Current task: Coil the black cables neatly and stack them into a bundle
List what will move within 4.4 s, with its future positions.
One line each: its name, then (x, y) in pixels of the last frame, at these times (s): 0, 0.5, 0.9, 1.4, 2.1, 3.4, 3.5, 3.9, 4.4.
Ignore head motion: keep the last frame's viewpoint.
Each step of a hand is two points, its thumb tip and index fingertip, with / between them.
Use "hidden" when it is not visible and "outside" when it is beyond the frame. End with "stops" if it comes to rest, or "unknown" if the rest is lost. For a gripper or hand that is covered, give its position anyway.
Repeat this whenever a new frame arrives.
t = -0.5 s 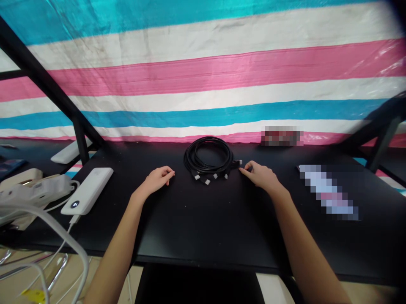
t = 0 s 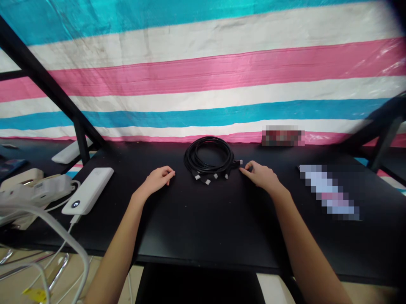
black cable: (209, 157) (209, 157) (209, 157) (209, 157) (209, 157) (159, 159) (155, 158) (147, 156) (145, 156)
left hand: (176, 173)/(174, 177) (176, 173)/(174, 177) (175, 173)/(174, 177) (175, 173)/(173, 177) (175, 170)/(174, 171) (164, 178)/(162, 172) (158, 176)/(157, 170) (152, 173)/(151, 166) (163, 161)/(158, 159)
right hand: (241, 169)/(246, 172) (241, 169)/(246, 172) (241, 169)/(246, 172) (241, 169)/(246, 172) (240, 170)/(245, 172) (233, 174)/(239, 175) (231, 174)/(236, 176) stops

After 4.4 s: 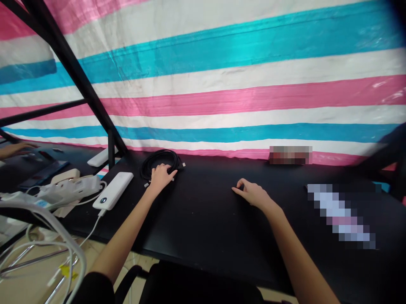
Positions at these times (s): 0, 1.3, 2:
left hand: (175, 170)/(171, 168) (160, 215)/(166, 213) (152, 213)/(159, 216)
right hand: (234, 188)/(239, 190) (200, 193)/(202, 193) (174, 158)/(178, 157)

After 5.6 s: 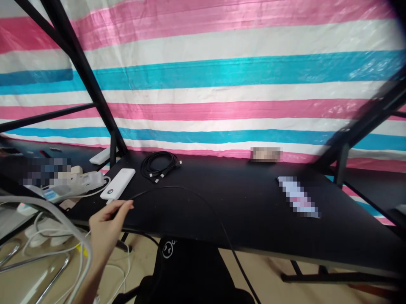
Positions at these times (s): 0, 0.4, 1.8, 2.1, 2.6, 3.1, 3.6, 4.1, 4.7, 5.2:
black cable: (202, 198) (250, 188) (205, 187) (206, 194) (223, 164) (216, 171) (213, 173) (209, 170) (217, 186) (225, 187)
left hand: (130, 202)/(130, 207) (206, 195)/(211, 204) (156, 174)/(157, 178) (167, 173)/(165, 175) (203, 192)/(204, 196) (187, 179)/(187, 178) (179, 177)/(180, 179) (192, 179)/(198, 190) (216, 190)/(212, 202) (205, 193)/(192, 178)

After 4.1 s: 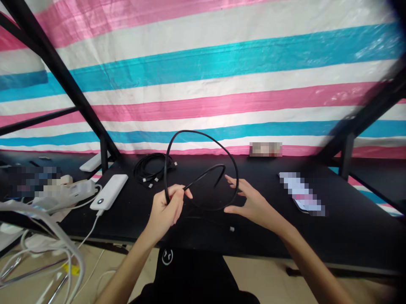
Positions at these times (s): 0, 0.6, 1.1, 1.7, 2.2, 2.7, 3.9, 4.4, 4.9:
black cable: (202, 173) (208, 195) (220, 191) (220, 186) (225, 193) (221, 196) (209, 210) (212, 225) (216, 224)
left hand: (180, 187)/(188, 199) (207, 201)/(203, 214) (200, 198)/(185, 182) (198, 184)/(195, 200) (219, 192)/(211, 206) (211, 193)/(198, 206) (177, 189)/(182, 193) (193, 203)/(202, 194) (207, 208)/(209, 223)
right hand: (225, 206)/(226, 177) (211, 191)/(213, 163) (243, 171)/(261, 190) (242, 173)/(251, 191) (232, 193)/(231, 173) (231, 184)/(245, 197) (243, 180)/(232, 186) (232, 210)/(219, 188) (224, 214)/(211, 202)

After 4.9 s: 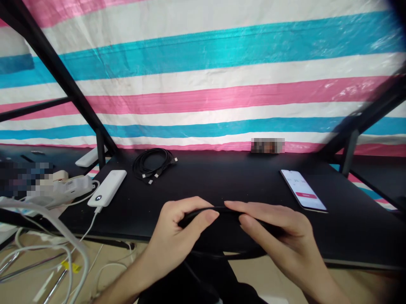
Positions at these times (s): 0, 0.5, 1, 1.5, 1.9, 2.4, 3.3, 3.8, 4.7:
black cable: (225, 226) (212, 183) (207, 169) (206, 161) stops
black cable: (152, 164) (152, 164) (152, 164) (152, 164) (153, 162) (143, 153) (210, 199) (215, 192) (224, 193)
left hand: (215, 209)/(217, 225) (185, 158)/(182, 180) (191, 159)/(186, 156) (202, 178)/(205, 171) (174, 162)/(169, 157) (153, 153)/(154, 154) (214, 217)/(221, 203) (105, 197)/(122, 199) (238, 232)/(244, 240)
right hand: (234, 217)/(221, 204) (230, 180)/(229, 173) (220, 162)/(218, 162) (219, 157)/(221, 154) (232, 173)/(231, 169) (247, 204)/(242, 202) (217, 197)/(209, 199) (292, 217)/(272, 204) (231, 212)/(223, 201)

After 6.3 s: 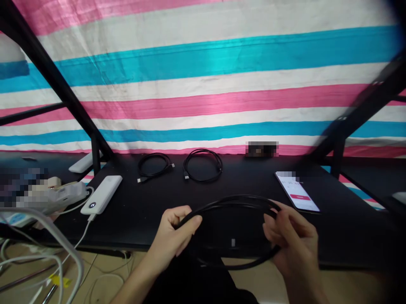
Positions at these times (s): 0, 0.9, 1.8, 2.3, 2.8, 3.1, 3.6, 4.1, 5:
black cable: (230, 228) (230, 219) (220, 241) (210, 218) (216, 192) (209, 174) (205, 159) (205, 162) (204, 163)
left hand: (201, 214)/(188, 233) (185, 192)/(187, 220) (216, 228)/(192, 248) (178, 189)/(159, 214) (202, 185)/(198, 203) (206, 181)/(199, 187) (194, 163)/(191, 163) (193, 171)/(191, 168) (161, 178)/(161, 177)
right hand: (276, 209)/(265, 202) (269, 211)/(261, 190) (225, 230)/(222, 234) (248, 216)/(262, 243) (241, 181)/(244, 194) (221, 171)/(221, 183) (216, 162)/(216, 162) (213, 166)/(215, 166) (229, 163)/(227, 161)

